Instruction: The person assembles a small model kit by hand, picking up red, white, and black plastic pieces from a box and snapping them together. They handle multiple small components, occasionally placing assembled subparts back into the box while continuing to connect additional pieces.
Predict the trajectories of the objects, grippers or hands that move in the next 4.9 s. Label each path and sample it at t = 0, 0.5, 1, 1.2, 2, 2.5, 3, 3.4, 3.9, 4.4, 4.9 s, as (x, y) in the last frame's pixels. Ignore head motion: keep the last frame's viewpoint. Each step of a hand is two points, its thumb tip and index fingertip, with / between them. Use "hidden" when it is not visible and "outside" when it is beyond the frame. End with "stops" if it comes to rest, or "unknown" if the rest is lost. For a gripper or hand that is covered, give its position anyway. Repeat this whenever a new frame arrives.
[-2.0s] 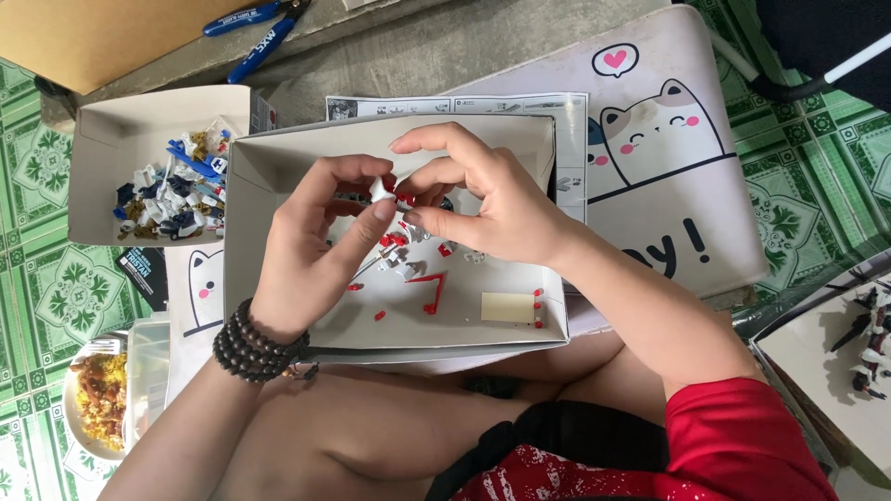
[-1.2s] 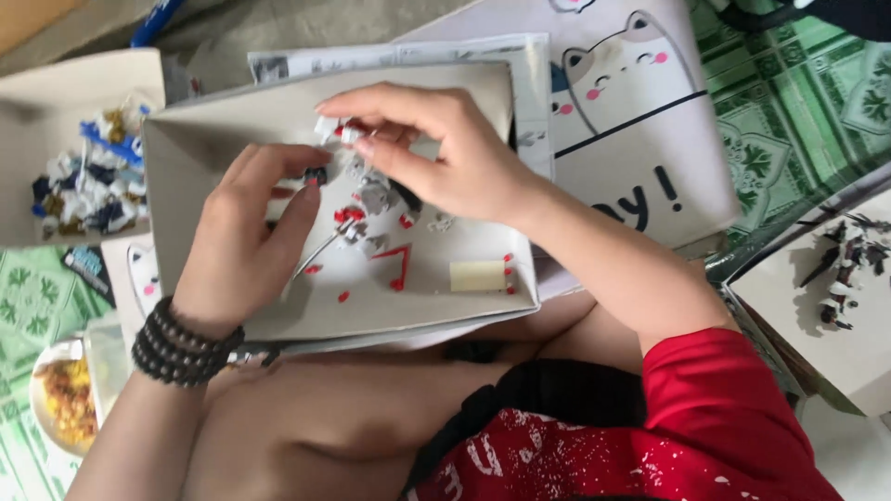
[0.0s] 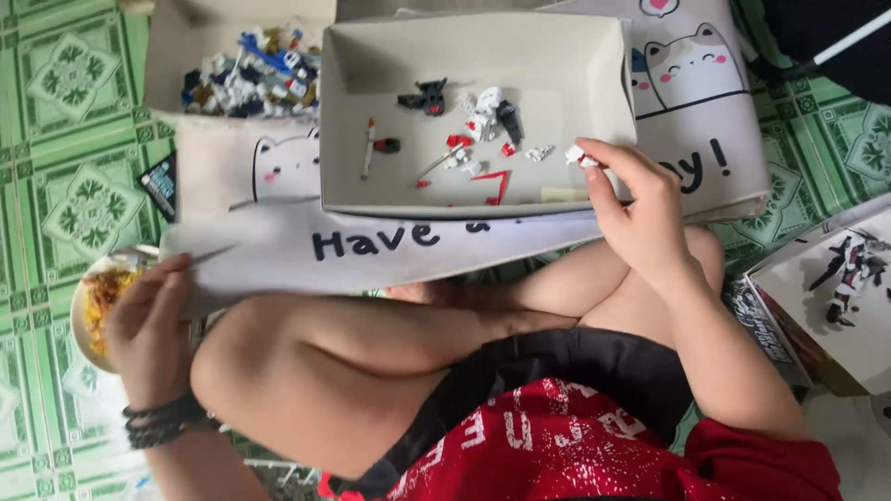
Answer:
white and red model subassembly: (581, 157) (574, 123) (573, 119) (580, 118) outside outside outside outside outside outside outside
small gray-white joint piece: (457, 157) (457, 157) (457, 157) (450, 148) (526, 30) outside outside outside outside outside outside
cat-print desk mat: (501, 234) (697, 85) stops
left hand: (174, 278)/(179, 266) (155, 299)/(96, 251) (429, 164)/(423, 143) (430, 162)/(427, 144) (493, 57)/(500, 34) outside outside outside outside outside outside
right hand: (593, 176)/(580, 145) (585, 144)/(574, 101) (585, 140)/(573, 105) (593, 139)/(573, 91) (561, 26)/outside outside outside outside (517, 1)/outside (513, 12)/(509, 3) outside

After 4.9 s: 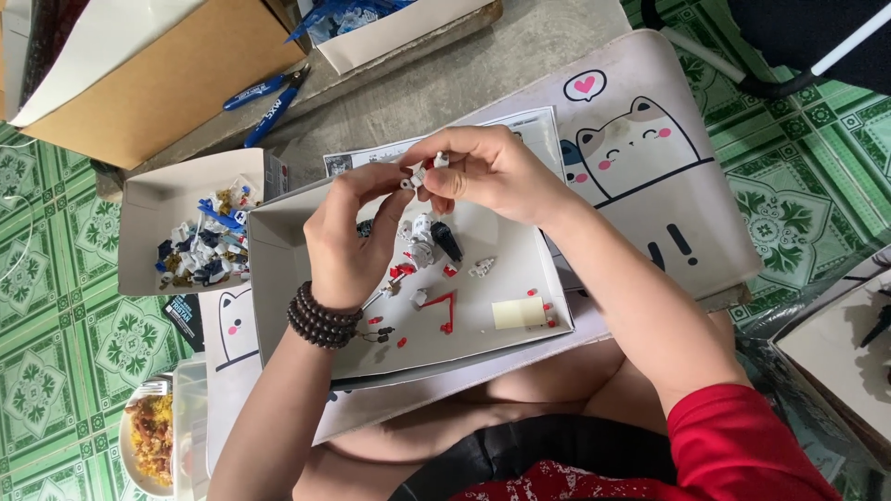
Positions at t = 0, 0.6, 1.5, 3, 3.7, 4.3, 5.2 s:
white and red model subassembly: (426, 171) (418, 180) (422, 181) (409, 185) (412, 203) (408, 195) (389, 176)
left hand: (405, 185)/(398, 174) (414, 193)/(409, 174) (416, 192)/(413, 179) (401, 188)/(410, 184) (411, 186)/(428, 198) (390, 183)/(418, 179) (396, 180)/(390, 156)
right hand: (426, 178)/(405, 156) (430, 159)/(395, 156) (430, 149)/(389, 153) (413, 189)/(394, 171) (417, 201)/(396, 185) (410, 219)/(388, 164) (415, 184)/(407, 168)

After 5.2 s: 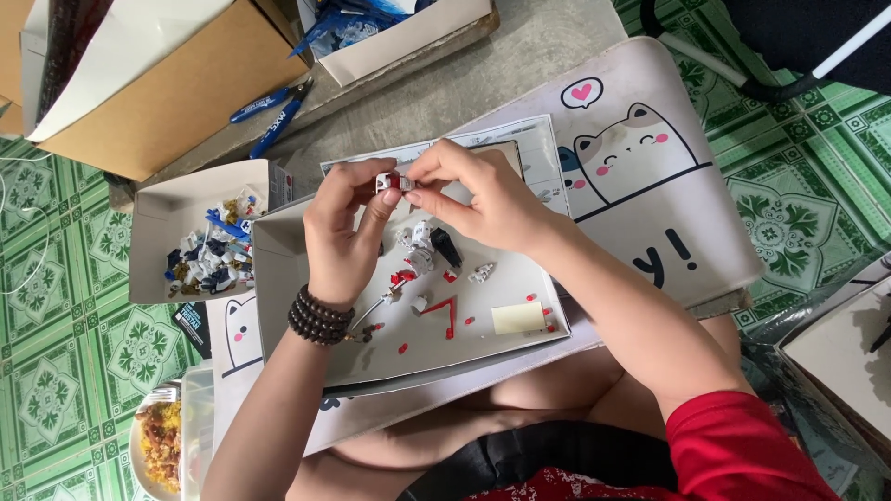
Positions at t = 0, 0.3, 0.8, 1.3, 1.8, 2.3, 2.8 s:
white and red model subassembly: (391, 184) (393, 193) (394, 195) (401, 199) (396, 187) stops
left hand: (398, 188)/(393, 164) (397, 193)/(398, 175) (401, 203)/(397, 174) (390, 206)/(403, 176) (396, 197)/(393, 160) (401, 192)/(392, 152) (386, 186)/(401, 154)

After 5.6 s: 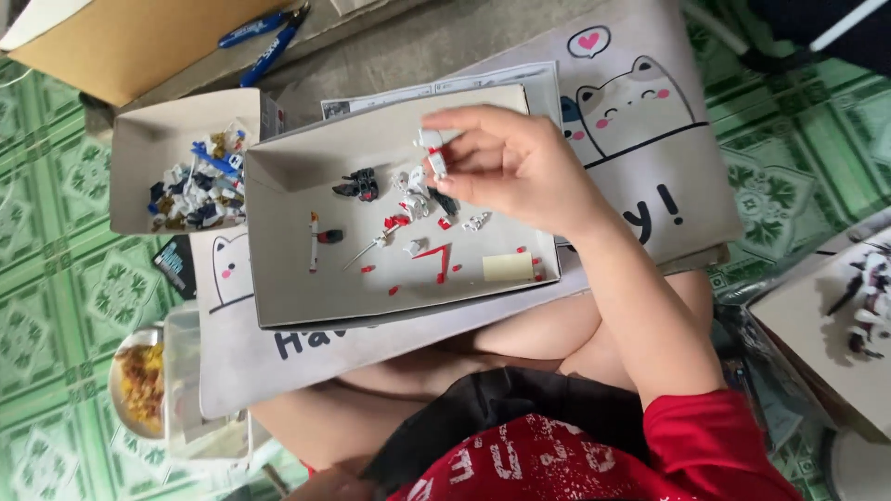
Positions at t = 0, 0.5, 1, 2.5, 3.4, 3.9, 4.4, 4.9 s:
white and red model subassembly: (433, 152) (432, 181) (424, 193) stops
right hand: (449, 196)/(427, 128) (445, 208)/(426, 160) (441, 211)/(418, 173) (432, 212)/(413, 173) (433, 213)/(416, 170) (433, 210)/(415, 167) (436, 218)/(413, 172) (434, 211)/(410, 166)

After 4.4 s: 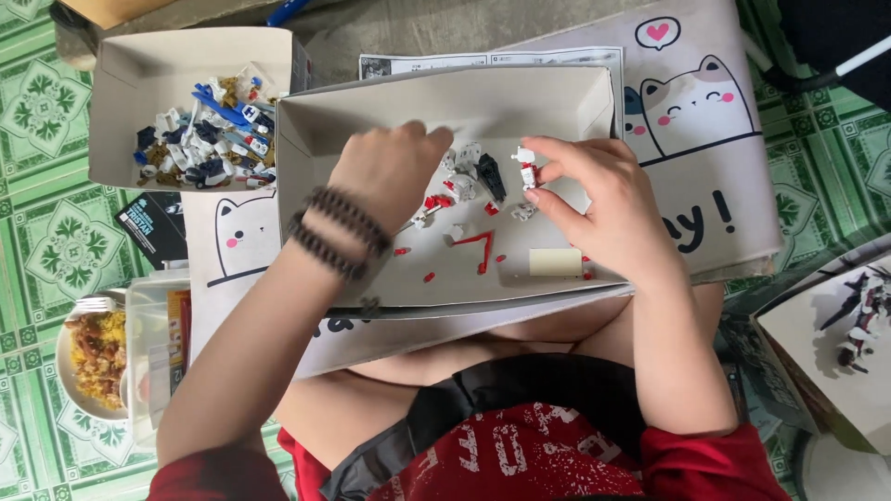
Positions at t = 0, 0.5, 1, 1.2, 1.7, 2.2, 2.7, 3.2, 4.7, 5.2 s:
white and red model subassembly: (526, 167) (530, 164) (536, 152) (537, 156) (529, 164) (527, 160) (517, 193) hidden (440, 208) hidden
red plastic armor piece: (437, 202) (437, 202) (437, 202) (437, 202) (437, 202) (444, 198) (449, 175) (430, 203) (365, 219) (361, 214)
left hand: (413, 155)/(426, 147) (429, 166)/(436, 165) (502, 222)/(508, 210) (495, 212)/(497, 201) (411, 195)/(407, 183) (427, 205)/(423, 191) (427, 183)/(441, 167) (414, 205)/(424, 177) (357, 223)/(359, 210) (350, 221)/(352, 206)
right hand: (535, 197)/(526, 145) (537, 189)/(527, 138) (542, 179)/(535, 127) (539, 183)/(535, 130) (536, 191)/(530, 142) (533, 188)/(528, 139) (537, 198)/(520, 171) (439, 222)/(429, 172) (447, 214)/(449, 214) (457, 242)/(450, 235)

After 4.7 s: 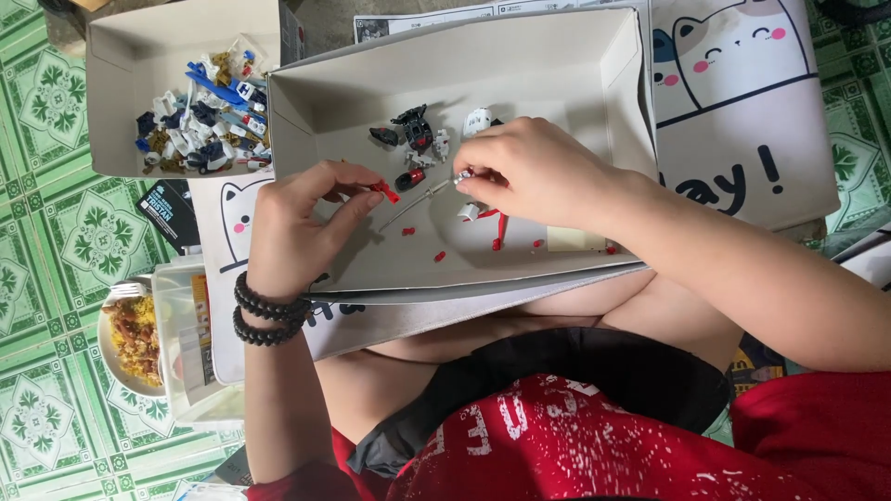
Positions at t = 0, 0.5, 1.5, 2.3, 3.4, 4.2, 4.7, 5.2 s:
white and red model subassembly: (464, 177) hidden hidden hidden hidden (549, 155) stops
red plastic armor piece: (384, 191) (378, 187) (373, 183) (495, 148) (531, 163) (513, 200) (520, 191) (515, 192)
small white blocky piece: (469, 212) (469, 212) hidden hidden (499, 163) (496, 191) (506, 181) (490, 187)
left hand: (375, 198)/(376, 183) (367, 196)/(368, 179) (366, 197)/(367, 174) (463, 212)/(453, 183) (476, 192)/(471, 170) (468, 188)/(486, 194) (480, 184)/(503, 185) (489, 189)/(495, 177)
right hand: (471, 183)/(474, 183) (482, 214)/(475, 207) (443, 169)/(422, 149) (505, 173)/(489, 140) (523, 190)/(536, 164) (504, 206)/(499, 193) stops

